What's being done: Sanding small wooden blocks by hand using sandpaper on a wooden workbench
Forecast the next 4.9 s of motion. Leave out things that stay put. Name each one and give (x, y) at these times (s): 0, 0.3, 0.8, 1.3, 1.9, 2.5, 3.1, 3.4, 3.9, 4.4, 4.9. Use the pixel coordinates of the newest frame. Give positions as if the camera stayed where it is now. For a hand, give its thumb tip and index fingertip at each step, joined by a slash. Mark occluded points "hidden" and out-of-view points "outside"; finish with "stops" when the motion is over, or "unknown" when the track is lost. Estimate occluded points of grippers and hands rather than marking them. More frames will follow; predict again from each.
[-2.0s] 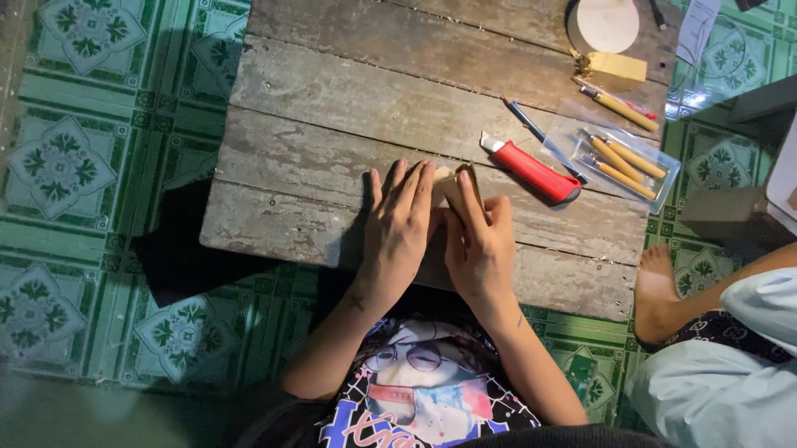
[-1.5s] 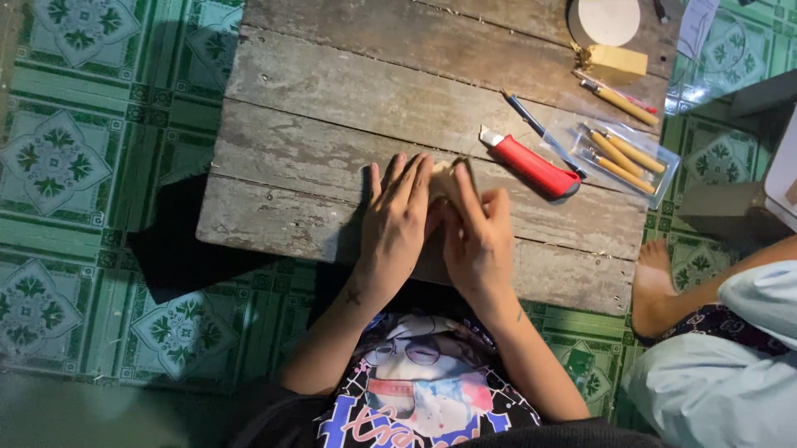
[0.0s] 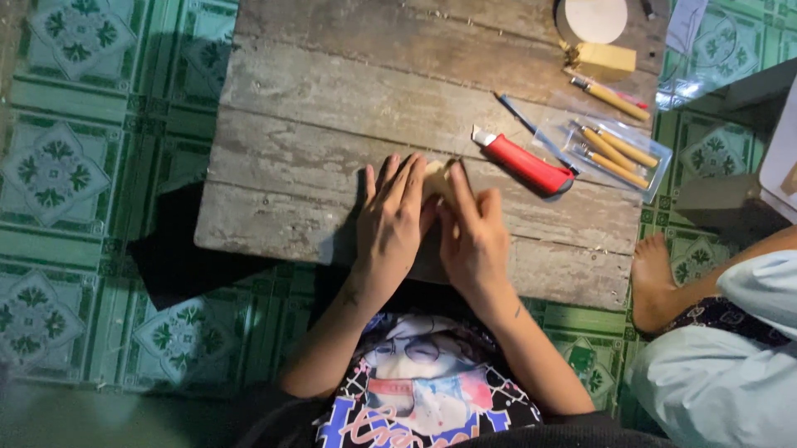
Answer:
tapered wooden block: (431, 177) (428, 184) (432, 184) (437, 186) (468, 234) (451, 250) (440, 188) (440, 187) (436, 189) (426, 189) (437, 187)
rectangular wooden backing block: (447, 189) (468, 180) (489, 195) (506, 189) (520, 193) (515, 197) (505, 197) (498, 198) (464, 181) (438, 192) (458, 181)
folded sandpaper sheet: (456, 172) (476, 165) (500, 176) (522, 176) (531, 175) (525, 177) (514, 179) (510, 179) (477, 165) (453, 180) (473, 168)
left hand: (430, 195)/(425, 159) (438, 195)/(424, 161) (437, 198)/(424, 161) (436, 203)/(437, 164) (466, 255)/(458, 210) (458, 270)/(437, 221) (444, 202)/(440, 172) (446, 199)/(434, 168) (434, 205)/(429, 168) (428, 206)/(426, 170) (424, 201)/(427, 170)
right hand: (446, 209)/(453, 169) (467, 194)/(477, 157) (485, 214)/(500, 175) (505, 206)/(517, 171) (517, 213)/(534, 180) (514, 216)/(528, 182) (505, 218)/(518, 184) (497, 216)/(509, 183) (462, 197)/(469, 162) (440, 215)/(444, 178) (460, 200)/(467, 165)

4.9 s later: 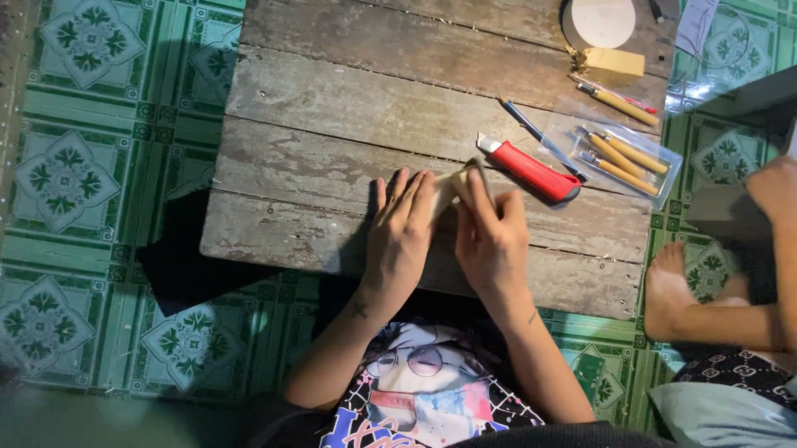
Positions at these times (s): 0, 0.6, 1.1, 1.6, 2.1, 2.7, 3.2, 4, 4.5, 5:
tapered wooden block: (442, 193) (435, 199) (439, 198) (440, 196) (444, 193) (437, 199) (438, 199) (442, 194) (455, 206) (457, 205)
rectangular wooden backing block: (463, 188) (448, 197) (460, 193) (473, 194) (478, 192) (457, 194) (457, 191) (486, 192) (502, 206) (491, 203)
folded sandpaper sheet: (478, 174) (463, 182) (473, 176) (487, 179) (493, 173) (472, 176) (471, 174) (500, 173) (516, 190) (500, 187)
left hand: (429, 208)/(432, 176) (430, 212)/(432, 175) (437, 215)/(433, 177) (436, 214)/(433, 177) (432, 212)/(434, 175) (440, 213)/(433, 175) (428, 208)/(432, 177) (439, 212)/(433, 175) (457, 229)/(460, 195) (458, 229)/(451, 180)
right hand: (466, 206)/(472, 172) (455, 218)/(460, 182) (462, 213)/(471, 174) (476, 212)/(484, 176) (482, 209)/(490, 174) (460, 212)/(467, 179) (460, 209)/(468, 176) (490, 206)/(500, 173) (501, 223)/(516, 189) (488, 225)/(501, 187)

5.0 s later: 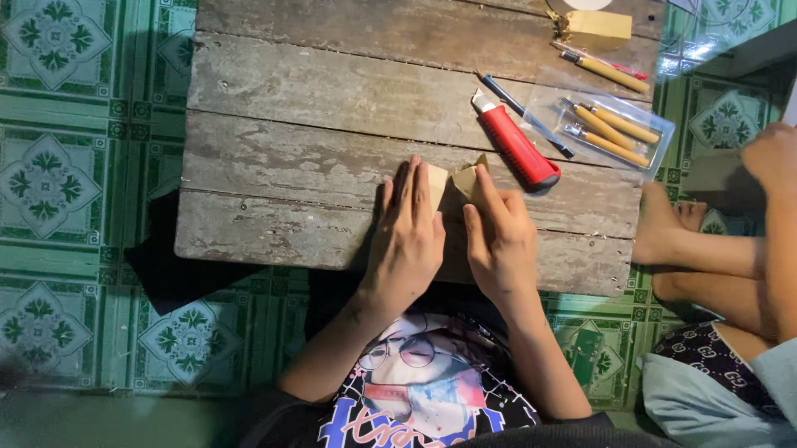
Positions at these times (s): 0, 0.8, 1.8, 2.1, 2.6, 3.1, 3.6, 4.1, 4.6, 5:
tapered wooden block: (433, 190) (439, 191) (438, 191) (437, 185) (438, 184) (438, 182) (440, 184) (440, 200) (428, 190) (426, 149)
rectangular wooden backing block: (470, 185) (459, 171) (460, 172) (455, 160) (455, 158) (453, 155) (453, 157) (502, 226) (507, 208) (528, 216)
folded sandpaper sheet: (478, 168) (474, 155) (477, 162) (471, 145) (471, 144) (470, 142) (467, 143) (513, 210) (513, 191) (534, 197)
left hand: (436, 215)/(425, 164) (435, 216)/(429, 169) (431, 214)/(430, 167) (434, 214)/(428, 168) (436, 213)/(432, 169) (434, 211)/(431, 168) (440, 217)/(432, 169) (447, 223)/(429, 169) (409, 208)/(419, 163) (404, 165)/(433, 124)
right hand: (468, 209)/(479, 168) (459, 192)/(468, 154) (456, 199)/(468, 157) (455, 182)/(460, 143) (455, 180)/(460, 140) (454, 179)/(460, 139) (454, 178)/(458, 141) (503, 249)/(511, 209) (517, 226)/(524, 198) (521, 236)/(530, 207)

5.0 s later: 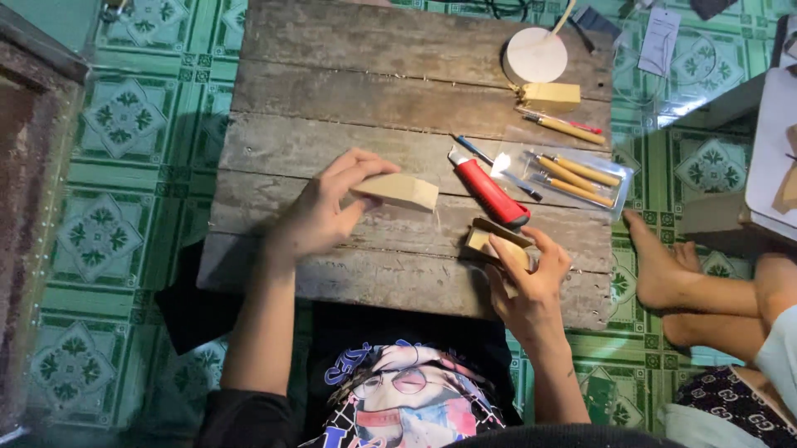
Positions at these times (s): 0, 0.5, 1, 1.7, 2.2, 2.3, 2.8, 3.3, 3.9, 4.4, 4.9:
tapered wooden block: (396, 190) (434, 171) (455, 130) (462, 116) (465, 116) (465, 116) (466, 116) (470, 118) (452, 118) (443, 140) (397, 108)
left hand: (380, 203)/(399, 171) (420, 177)/(425, 143) (441, 140)/(425, 102) (434, 129)/(421, 97) (439, 130)/(433, 95) (439, 129)/(432, 94) (444, 129)/(436, 95) (449, 143)/(435, 92) (428, 120)/(432, 88) (433, 126)/(443, 100) (373, 87)/(388, 78)
right hand: (493, 266)/(493, 238) (502, 239)/(511, 206) (471, 172)/(469, 116) (486, 139)/(489, 106) (495, 136)/(500, 99) (494, 136)/(502, 93) (494, 137)/(500, 94) (490, 139)/(499, 97) (479, 153)/(485, 114) (451, 180)/(443, 161) (471, 169)/(477, 172)

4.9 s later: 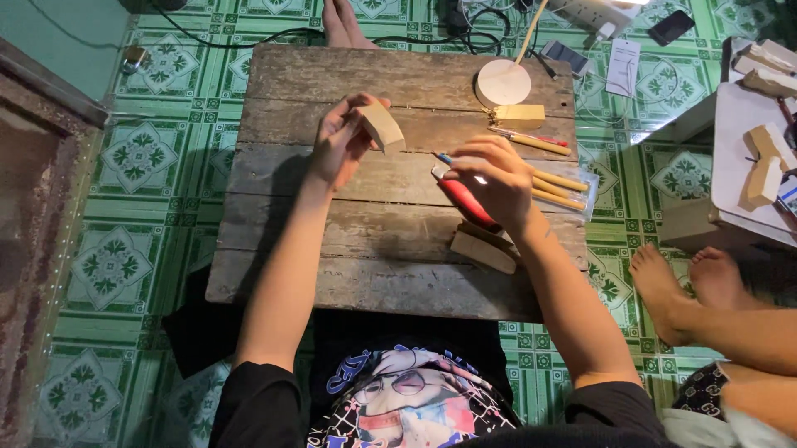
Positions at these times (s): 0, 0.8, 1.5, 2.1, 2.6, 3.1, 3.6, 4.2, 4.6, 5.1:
tapered wooden block: (381, 127) (403, 146) (427, 179) (423, 172) (428, 175) (431, 184) (425, 202) (421, 184) (415, 191) (410, 190)
left hand: (359, 110)/(372, 102) (387, 124)/(400, 121) (398, 183)/(408, 160) (401, 173)/(408, 158) (402, 172)/(415, 162) (418, 188)/(422, 173) (411, 196)/(414, 184) (406, 178)/(414, 162) (407, 197)/(410, 188) (441, 212)/(453, 187)
right hand: (442, 170)/(448, 172) (438, 180)/(439, 155) (452, 186)/(452, 168) (457, 184)/(458, 179) (447, 188)/(465, 161) (452, 191)/(456, 191) (454, 165)/(448, 171) (485, 205)/(480, 177) (477, 259)/(481, 222) (484, 252)/(479, 236)

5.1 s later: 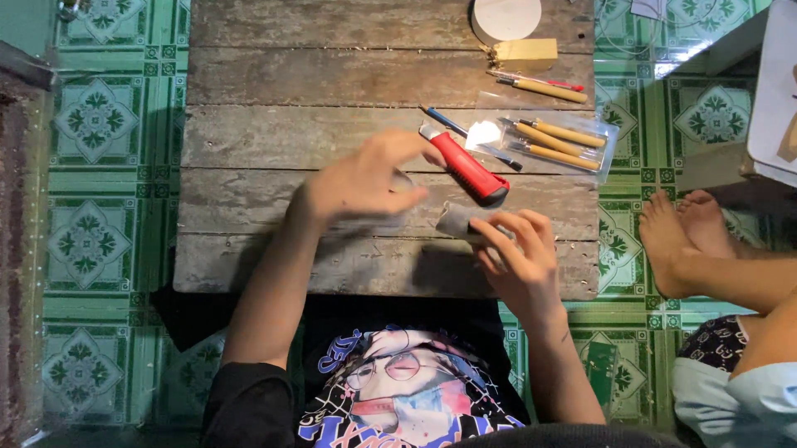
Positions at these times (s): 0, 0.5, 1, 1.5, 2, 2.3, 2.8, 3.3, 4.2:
rectangular wooden backing block: (467, 227) (456, 257) (454, 248) (459, 245) (483, 227) (484, 232) (452, 238) (460, 225) (445, 235)
folded sandpaper sheet: (463, 223) (456, 252) (419, 230) (401, 210) (419, 239) (421, 251) (418, 229) (445, 214) (438, 248)
left hand: (427, 194)/(440, 163) (451, 296)/(459, 226) (420, 258)/(424, 215) (395, 227)/(384, 186) (417, 233)/(411, 224) (410, 227)/(420, 223) (416, 216)/(420, 210) (429, 244)/(441, 213) (452, 256)/(433, 228)
right hand: (479, 238)/(473, 221) (460, 260)/(467, 275) (469, 251)/(473, 255) (460, 257)/(478, 237) (467, 262)/(465, 221) (452, 247)/(464, 225) (442, 248)/(461, 213) (456, 241)/(481, 204) (443, 254)/(465, 210)

